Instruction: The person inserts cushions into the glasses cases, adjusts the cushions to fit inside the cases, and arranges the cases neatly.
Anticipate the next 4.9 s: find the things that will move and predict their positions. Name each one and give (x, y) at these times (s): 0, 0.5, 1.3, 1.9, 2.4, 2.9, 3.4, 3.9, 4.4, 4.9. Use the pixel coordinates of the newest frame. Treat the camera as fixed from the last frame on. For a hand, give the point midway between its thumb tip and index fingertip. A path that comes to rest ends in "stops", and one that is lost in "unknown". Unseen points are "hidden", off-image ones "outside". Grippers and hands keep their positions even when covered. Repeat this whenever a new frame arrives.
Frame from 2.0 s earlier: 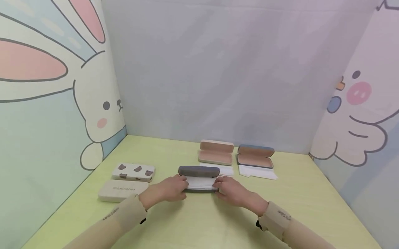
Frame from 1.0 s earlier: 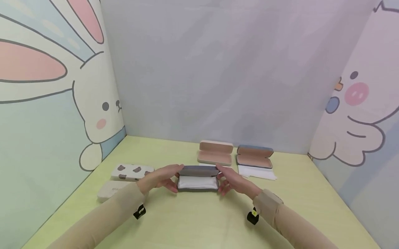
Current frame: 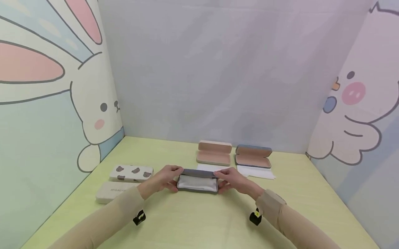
dark gray glasses case: (198, 181) (198, 182) (196, 182) (168, 158) (162, 159) (158, 158) stops
white cushion cloth: (212, 168) (212, 168) (212, 168) (212, 168) (212, 168) (212, 168) (216, 169) (219, 169) (220, 161) (218, 154)
left hand: (182, 172) (181, 178) (186, 184) (159, 159) (153, 156) (192, 162) (198, 169) (201, 166) (200, 158) (201, 153)
right hand: (214, 177) (214, 182) (205, 184) (230, 171) (232, 172) (233, 171) (232, 172) (231, 170) (231, 162) (231, 153)

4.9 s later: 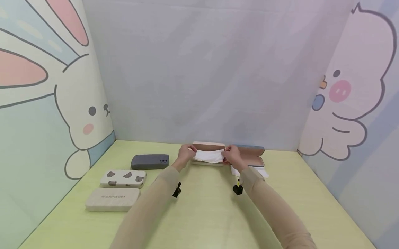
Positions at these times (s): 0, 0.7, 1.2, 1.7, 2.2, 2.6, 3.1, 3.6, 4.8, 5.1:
cream glasses case with pink lining: (208, 150) (208, 150) (208, 150) (209, 153) (208, 156) (206, 164) (206, 169) (206, 171) stops
white cushion cloth: (209, 156) (209, 156) (209, 156) (210, 165) (210, 165) (210, 165) (210, 165) (210, 165) (210, 165) hidden
left hand: (194, 155) (196, 158) (193, 159) (194, 151) (192, 147) (191, 154) (190, 160) (190, 162) (190, 170) (190, 173)
right hand: (224, 153) (223, 156) (222, 160) (225, 154) (222, 151) (224, 153) (224, 159) (222, 164) (221, 174) (220, 176)

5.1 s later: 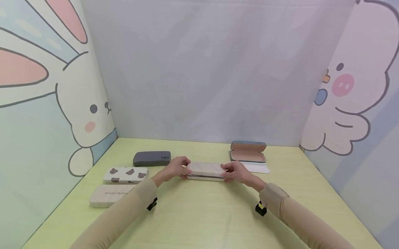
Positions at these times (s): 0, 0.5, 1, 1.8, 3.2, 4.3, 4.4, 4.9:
cream glasses case with pink lining: (206, 171) (205, 173) (192, 173) (176, 175) stops
white cushion cloth: (255, 167) (255, 167) (255, 167) (255, 167) (252, 167) (250, 153) stops
left hand: (191, 170) (190, 171) (182, 168) (192, 164) (236, 167) (237, 155) stops
right hand: (221, 173) (222, 179) (207, 176) (212, 166) (266, 170) (265, 152) (265, 153) (261, 156)

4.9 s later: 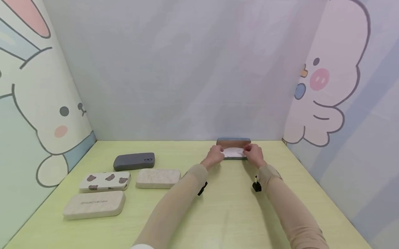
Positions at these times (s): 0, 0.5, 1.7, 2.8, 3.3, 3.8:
blue glasses case: (233, 147) (233, 147) (232, 149) (230, 153) (230, 155) (231, 157)
left hand: (223, 155) (220, 158) (217, 151) (217, 144) (216, 149) (217, 155)

